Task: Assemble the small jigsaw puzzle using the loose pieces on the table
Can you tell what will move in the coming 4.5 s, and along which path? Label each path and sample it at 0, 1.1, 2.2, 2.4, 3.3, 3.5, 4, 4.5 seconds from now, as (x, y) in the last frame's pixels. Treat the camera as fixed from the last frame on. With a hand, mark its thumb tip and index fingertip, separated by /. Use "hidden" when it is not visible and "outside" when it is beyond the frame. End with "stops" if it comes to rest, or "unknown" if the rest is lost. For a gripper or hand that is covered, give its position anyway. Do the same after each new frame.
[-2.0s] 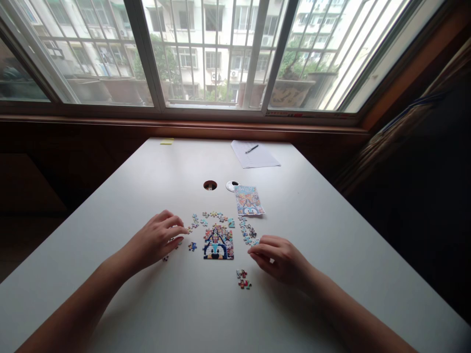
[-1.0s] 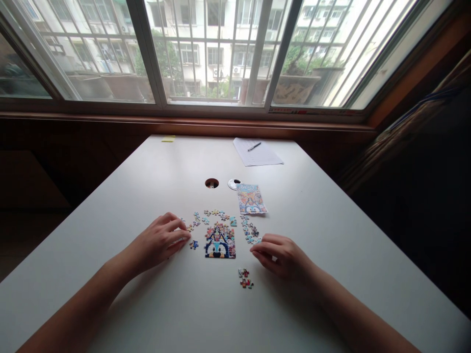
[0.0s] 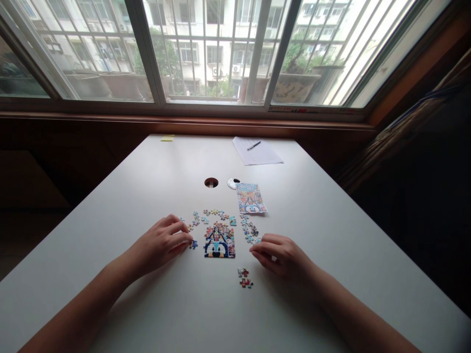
left hand: (187, 244)/(194, 242) (187, 244)/(193, 244) (191, 249)/(195, 247) (194, 250)/(198, 246) (198, 247)/(199, 246) stops
right hand: (257, 253)/(253, 255) (257, 253)/(252, 254) (257, 253)/(251, 254) (255, 256)/(247, 253) (238, 276)/(226, 255) stops

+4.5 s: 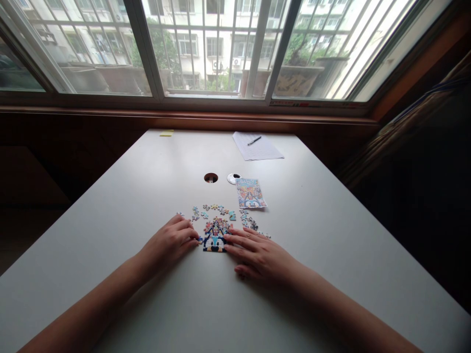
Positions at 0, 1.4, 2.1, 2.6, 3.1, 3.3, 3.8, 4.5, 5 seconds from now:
left hand: (198, 240)/(198, 241) (197, 239)/(198, 241) (196, 240)/(198, 241) (197, 239)/(199, 241) (198, 240)/(199, 240) (196, 243)/(205, 237) (195, 249)/(207, 242) (187, 246)/(205, 239) (187, 249)/(205, 243)

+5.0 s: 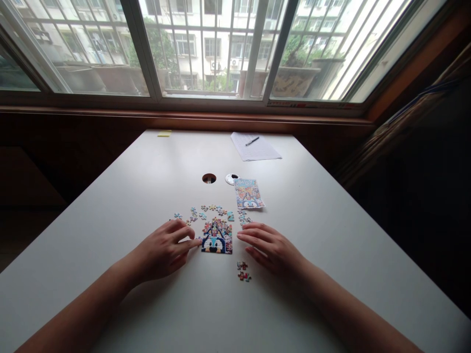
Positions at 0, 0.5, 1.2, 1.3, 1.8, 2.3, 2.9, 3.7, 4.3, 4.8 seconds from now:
left hand: (185, 250)/(203, 244) (189, 251)/(205, 246) (173, 226)/(185, 223) (168, 221)/(178, 217) (159, 214)/(166, 212) (158, 213)/(165, 212) (159, 217)/(167, 217) stops
right hand: (250, 249)/(236, 238) (265, 232)/(256, 230) (271, 226)/(263, 228) stops

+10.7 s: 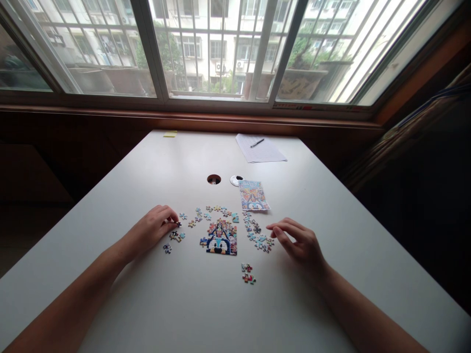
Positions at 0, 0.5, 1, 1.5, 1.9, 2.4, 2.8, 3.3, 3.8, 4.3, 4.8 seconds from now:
dark purple and white jigsaw piece: (179, 225) (195, 240) (202, 246) stops
left hand: (178, 223)/(176, 225) (190, 238)/(191, 241) (199, 245)/(203, 247) (195, 245)/(202, 242) (191, 249)/(197, 247) (192, 252)/(204, 255) (192, 254)/(204, 251) (192, 253)/(205, 249) (193, 252)/(205, 248) (198, 249)/(208, 246) (197, 248)/(208, 247)
right hand: (277, 230)/(269, 232) (276, 231)/(268, 233) (274, 232)/(266, 233) (274, 233)/(265, 234) (259, 249)/(248, 243) (244, 277)/(230, 254) stops

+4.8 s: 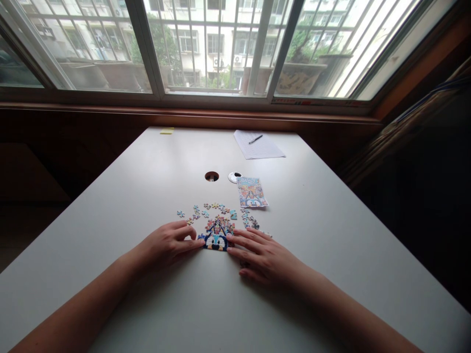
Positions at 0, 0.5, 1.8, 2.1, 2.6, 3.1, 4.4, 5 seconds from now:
left hand: (194, 246)/(205, 245) (193, 250)/(205, 245) (175, 243)/(189, 243) (175, 248)/(193, 246) (185, 255)/(205, 251) (187, 256)/(203, 250) (189, 260)/(204, 250) (183, 245)/(197, 240)
right hand: (242, 272)/(228, 252) (242, 273)/(228, 252) (258, 247)/(247, 241) (261, 243)/(251, 238) (262, 243)/(253, 241) (276, 234)/(270, 235) (280, 234)/(303, 249) (280, 233)/(302, 247)

